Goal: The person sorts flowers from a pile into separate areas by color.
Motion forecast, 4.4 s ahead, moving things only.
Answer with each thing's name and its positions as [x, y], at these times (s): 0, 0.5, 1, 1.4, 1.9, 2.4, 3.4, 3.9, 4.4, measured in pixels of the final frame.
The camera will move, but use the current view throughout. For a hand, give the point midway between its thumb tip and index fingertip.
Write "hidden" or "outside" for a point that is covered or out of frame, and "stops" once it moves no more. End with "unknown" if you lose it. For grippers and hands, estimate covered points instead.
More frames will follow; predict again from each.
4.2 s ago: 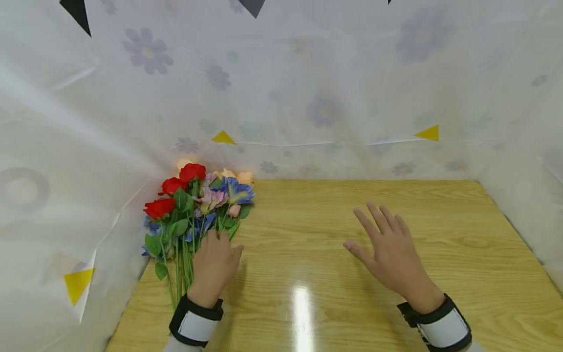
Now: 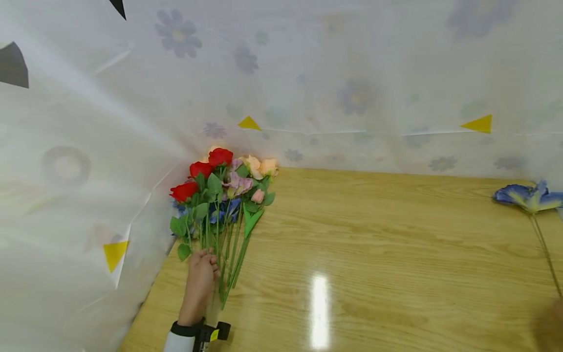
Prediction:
peach rose with leafy stem: hidden [212, 163] [200, 144] [264, 132] [350, 142] [353, 154] [464, 183] [481, 214] hidden

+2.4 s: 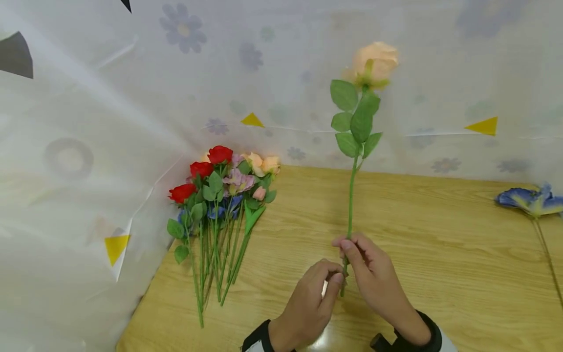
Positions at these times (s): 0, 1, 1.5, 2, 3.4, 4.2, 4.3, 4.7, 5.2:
peach rose with leafy stem: [357, 152] [467, 185] [483, 217] hidden [484, 222] stops
red rose with leafy stem: [186, 221] [186, 221] [188, 219] [184, 213] [217, 194] [297, 202] [294, 202] [280, 213] [365, 193]
left hand: [343, 275] [191, 254] [192, 265] [179, 255] [241, 233] [320, 256] [320, 257] [318, 253] [273, 250]
right hand: [344, 246] [493, 260] [518, 289] unknown

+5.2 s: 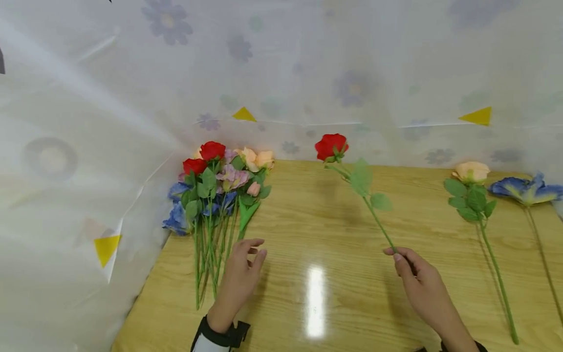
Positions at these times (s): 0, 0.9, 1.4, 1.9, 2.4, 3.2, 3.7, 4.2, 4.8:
red rose with leafy stem: [360, 188] [447, 202] [443, 205] [439, 207] stops
blue iris with thin stem: [179, 221] [179, 221] [179, 221] [179, 220] [170, 215] [139, 193] [174, 190] [289, 201] [326, 217]
left hand: [268, 247] [211, 263] [210, 266] [200, 254] [189, 248] [170, 241] [217, 234] [310, 256] [341, 277]
right hand: [392, 253] [472, 264] unknown

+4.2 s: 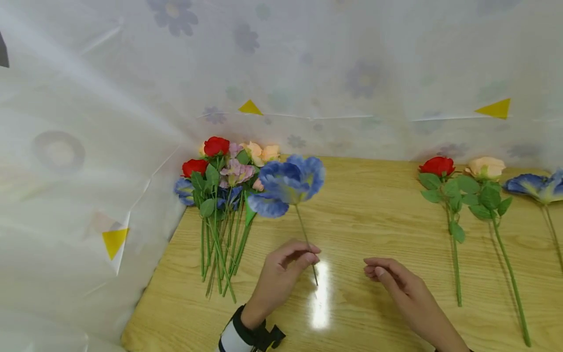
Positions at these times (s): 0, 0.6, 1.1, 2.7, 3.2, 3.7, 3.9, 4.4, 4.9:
blue iris with thin stem: [294, 198] [331, 214] [360, 205] hidden [550, 247] stops
red rose with leafy stem: [202, 194] [202, 194] [202, 194] [204, 192] [193, 188] [195, 183] [209, 187] [267, 187] [329, 197]
left hand: [316, 254] [347, 275] [329, 261] [220, 248] [208, 241] [217, 239] [239, 233] [299, 252] [346, 263]
right hand: [375, 265] [346, 287] [388, 271] unknown

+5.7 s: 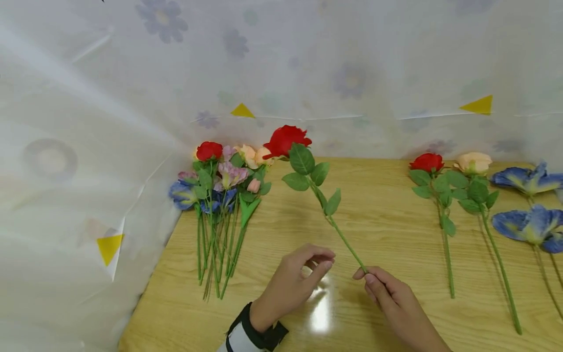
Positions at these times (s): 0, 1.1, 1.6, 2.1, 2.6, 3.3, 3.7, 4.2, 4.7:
red rose with leafy stem: [319, 196] [444, 198] [428, 200] stops
red rose with leafy stem: [209, 181] [209, 181] [209, 181] [205, 178] [201, 178] [186, 158] [238, 148] [293, 162] [311, 176]
left hand: [334, 259] [210, 247] [216, 251] [205, 244] [199, 238] [207, 231] [246, 229] [316, 250] [346, 267]
right hand: [367, 277] [462, 260] [462, 262] [456, 266] [453, 264] [451, 261] [438, 257] [408, 260] [365, 275]

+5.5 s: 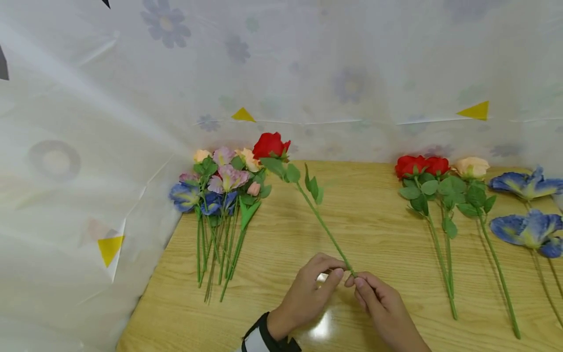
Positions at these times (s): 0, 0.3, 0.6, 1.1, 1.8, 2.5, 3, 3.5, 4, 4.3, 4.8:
red rose with leafy stem: [305, 193] [335, 183] [410, 179] [443, 184] [438, 190] stops
peach rose with leafy stem: [203, 169] [203, 169] [203, 169] [203, 169] [205, 168] [198, 177] [202, 163] [233, 149] [320, 160] [398, 178] [435, 196]
left hand: [347, 270] [304, 250] [259, 244] [230, 247] [219, 246] [224, 248] [236, 243] [263, 249] [308, 268] [338, 284] [360, 298]
right hand: [357, 284] [383, 271] [434, 260] [478, 261] [474, 265] [462, 271] [468, 265] [455, 257] [406, 257] [375, 265] [359, 277]

